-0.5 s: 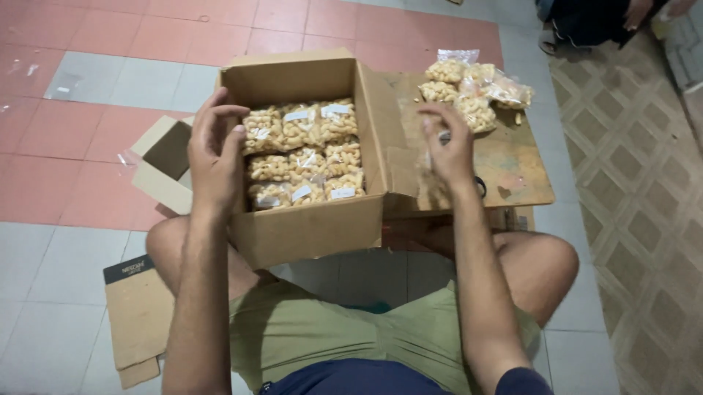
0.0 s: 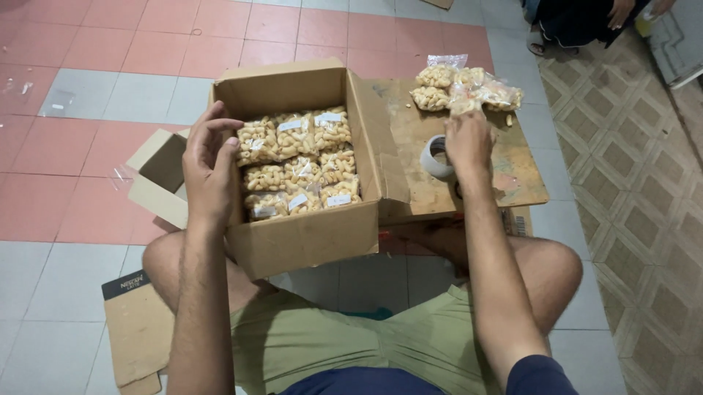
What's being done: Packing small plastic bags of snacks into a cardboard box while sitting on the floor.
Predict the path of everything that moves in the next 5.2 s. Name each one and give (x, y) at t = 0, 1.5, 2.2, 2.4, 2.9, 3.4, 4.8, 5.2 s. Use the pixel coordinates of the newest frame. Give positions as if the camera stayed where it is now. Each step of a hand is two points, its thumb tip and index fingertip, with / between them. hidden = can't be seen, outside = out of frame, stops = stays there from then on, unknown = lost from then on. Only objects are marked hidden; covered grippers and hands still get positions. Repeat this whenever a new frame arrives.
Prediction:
small clear zip bag of snacks with white label: (466, 102) (267, 151) (274, 169) (279, 176) (278, 168) (263, 159) (262, 157) (265, 167)
left hand: (235, 142)/(240, 126) (273, 156)/(267, 132) (278, 168)/(267, 143) (272, 159)/(271, 152) (276, 159)/(275, 148) (256, 143)/(258, 142) (257, 151)/(258, 140) (243, 149)/(224, 117)
right hand: (449, 123)/(452, 125) (280, 137)/(278, 145) (280, 152)/(268, 147) (289, 151)/(275, 146) (294, 150)/(280, 143) (274, 182)/(266, 129) (274, 195)/(276, 130) (273, 197)/(282, 144)

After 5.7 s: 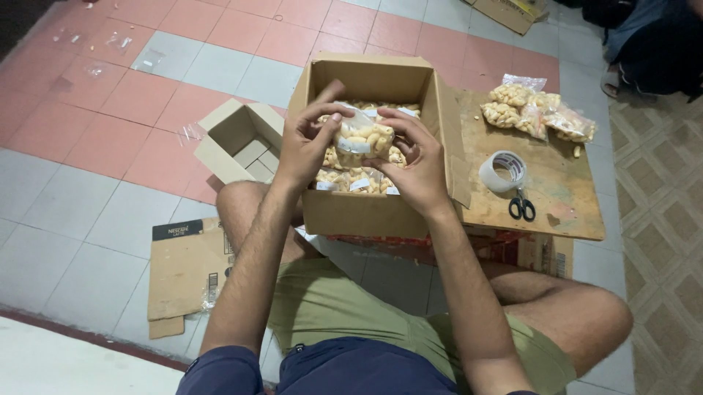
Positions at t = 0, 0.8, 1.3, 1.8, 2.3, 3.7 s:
small clear zip bag of snacks with white label: (361, 139) (377, 135) (376, 133) (374, 130) (370, 131) (375, 145)
left hand: (337, 115)/(352, 112) (375, 173)/(364, 116) (373, 167)/(357, 120) (370, 166)/(354, 118) (369, 169)/(344, 126) (369, 132)/(365, 109)
right hand: (357, 165)/(376, 122) (378, 150)/(405, 114) (374, 146)/(404, 99) (365, 160)/(406, 95) (365, 159)/(396, 96) (409, 188)/(397, 141)

